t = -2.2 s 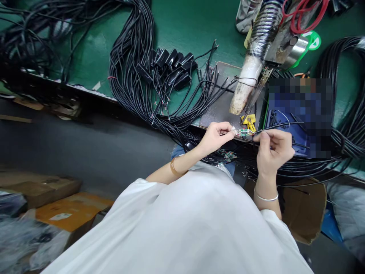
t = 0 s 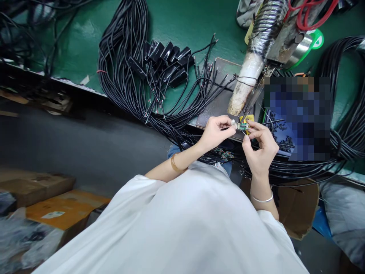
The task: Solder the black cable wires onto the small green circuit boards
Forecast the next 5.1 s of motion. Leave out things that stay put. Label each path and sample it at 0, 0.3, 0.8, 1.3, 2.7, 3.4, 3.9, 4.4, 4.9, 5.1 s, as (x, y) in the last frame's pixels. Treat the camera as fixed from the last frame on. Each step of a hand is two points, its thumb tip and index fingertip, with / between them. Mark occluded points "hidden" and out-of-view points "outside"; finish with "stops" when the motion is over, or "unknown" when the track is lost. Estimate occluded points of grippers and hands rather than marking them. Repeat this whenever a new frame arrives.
small green circuit board: (242, 127) (243, 126) (245, 124) (244, 126) (244, 125) (243, 132) (241, 138) (242, 130) (244, 127) (243, 126)
long black cable: (274, 122) (274, 120) (277, 118) (276, 119) (277, 118) (278, 126) (280, 130) (273, 127) (275, 122) (274, 121)
left hand: (238, 128)/(234, 132) (238, 127)/(235, 131) (239, 124)/(235, 128) (238, 126)/(235, 130) (239, 127)/(238, 129) (238, 135)/(233, 137) (237, 140)/(232, 142) (239, 132)/(233, 136) (240, 127)/(233, 132) (240, 126)/(235, 131)
right hand: (246, 137)/(248, 140) (246, 135)/(248, 138) (245, 133)/(247, 136) (245, 134)/(247, 138) (244, 131)/(247, 135) (257, 135)/(257, 134) (250, 137)/(252, 134) (259, 149)/(263, 141) (244, 135)/(246, 137) (243, 133)/(246, 136)

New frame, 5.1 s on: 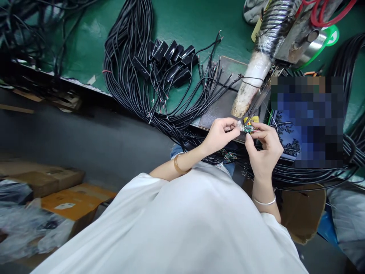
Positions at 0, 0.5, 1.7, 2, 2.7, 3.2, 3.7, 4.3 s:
small green circuit board: (248, 129) (247, 129) (243, 150) (241, 157) (241, 157) (244, 155) (248, 149) (247, 145)
long black cable: (281, 124) (282, 124) (281, 140) (278, 144) (278, 146) (284, 145) (287, 139) (289, 134)
short black cable with plastic housing: hidden hidden hidden hidden (151, 71) (115, 74) (225, 143) (231, 142)
left hand: (244, 128)/(239, 133) (241, 129)/(237, 133) (232, 142)/(229, 138) (169, 86)/(163, 87) (158, 82)/(156, 84) (101, 76)/(131, 62) (221, 141)/(229, 136) (235, 145)/(241, 142)
right hand: (247, 135)/(250, 139) (246, 136)/(248, 140) (248, 148)/(251, 148) (244, 154)/(248, 154) (243, 154)/(247, 154) (248, 153)/(251, 153) (252, 145)/(255, 146) (252, 139)/(254, 141)

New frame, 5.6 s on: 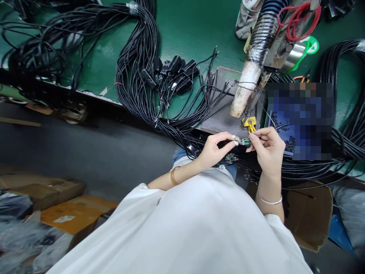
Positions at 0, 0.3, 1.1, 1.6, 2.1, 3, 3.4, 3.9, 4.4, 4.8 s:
small green circuit board: (246, 142) (245, 139) (244, 140) (245, 137) (243, 134) (247, 127) stops
long black cable: (282, 128) (279, 126) (268, 132) (265, 133) (276, 126) (276, 119) stops
short black cable with plastic housing: (231, 142) (226, 139) (226, 139) (226, 137) (227, 134) (230, 128) stops
left hand: (238, 143)/(238, 143) (238, 141)/(235, 141) (238, 141)/(237, 142) (239, 138)/(235, 140) (239, 135)/(235, 136) (241, 127)/(239, 129) stops
right hand: (248, 135)/(251, 136) (260, 140)/(261, 135) (245, 142)/(239, 136) (243, 147)/(239, 138) (252, 142)/(253, 140) (249, 135)/(250, 137) (248, 137)/(250, 140) stops

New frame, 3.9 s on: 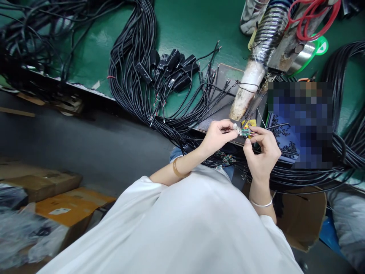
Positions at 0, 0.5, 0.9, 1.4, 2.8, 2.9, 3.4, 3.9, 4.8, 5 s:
small green circuit board: (244, 132) (245, 132) (244, 132) (244, 136) (247, 133) (245, 133) (244, 141) (247, 140) (248, 147) (247, 143)
long black cable: (277, 126) (277, 125) (277, 126) (277, 129) (278, 127) (278, 127) (276, 132) (279, 127) (290, 125) (289, 124)
short black cable with plastic housing: (228, 132) (229, 131) (227, 132) (228, 134) (229, 131) (228, 131) (227, 139) (228, 146) (234, 151) (230, 146)
left hand: (239, 133)/(237, 134) (240, 132)/(238, 133) (239, 133)/(237, 134) (238, 137)/(236, 140) (241, 133)/(239, 133) (240, 133)/(238, 134) (239, 145)/(235, 141) (236, 147)/(229, 149) (239, 154)/(239, 151) (239, 149)/(235, 150)
right hand: (247, 140)/(250, 144) (247, 140)/(250, 143) (245, 141)/(247, 144) (245, 141)/(247, 145) (246, 139)/(249, 144) (245, 140)/(248, 145) (246, 148)/(248, 149) (266, 144)/(265, 145) (293, 138)/(294, 137) (288, 135)/(290, 133)

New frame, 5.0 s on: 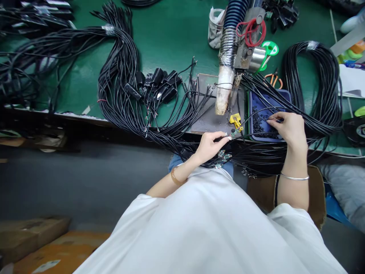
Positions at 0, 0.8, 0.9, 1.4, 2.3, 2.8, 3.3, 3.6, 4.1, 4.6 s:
long black cable: (263, 109) (246, 116) (252, 111) (245, 117) (243, 117) (243, 118) (243, 120) (243, 119) (253, 117) (250, 117)
short black cable with plastic housing: (222, 139) (218, 137) (219, 137) (219, 138) (218, 138) (219, 138) (219, 139) (218, 139) (217, 137) (218, 133)
left hand: (230, 139)/(228, 142) (229, 136)/(221, 141) (229, 136)/(221, 141) (229, 138)/(222, 143) (228, 137)/(222, 143) (228, 138)/(221, 144) (228, 140)/(222, 144) (228, 140)/(222, 144) (228, 136)/(222, 142) (230, 135)/(222, 139)
right hand: (268, 121)/(269, 119) (235, 135)/(236, 135) (234, 135)/(235, 135) (233, 135)/(232, 137) (233, 137)/(232, 135) (232, 139)/(232, 136) (232, 140)/(228, 137) (231, 138)/(231, 139) (249, 135)/(251, 131) (243, 136)/(243, 137)

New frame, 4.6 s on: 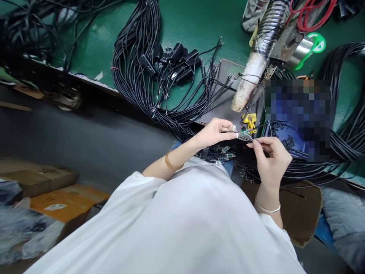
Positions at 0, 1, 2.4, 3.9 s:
small green circuit board: (244, 133) (247, 122) stops
long black cable: (271, 123) (276, 117) (275, 122) (275, 120)
short black cable with plastic housing: (228, 132) (232, 121) (230, 131) (231, 123)
left hand: (241, 137)/(231, 138) (242, 123)/(240, 125) (237, 130)/(239, 127) (240, 125)/(240, 127)
right hand: (255, 141)/(255, 142) (248, 132)/(247, 132) stops

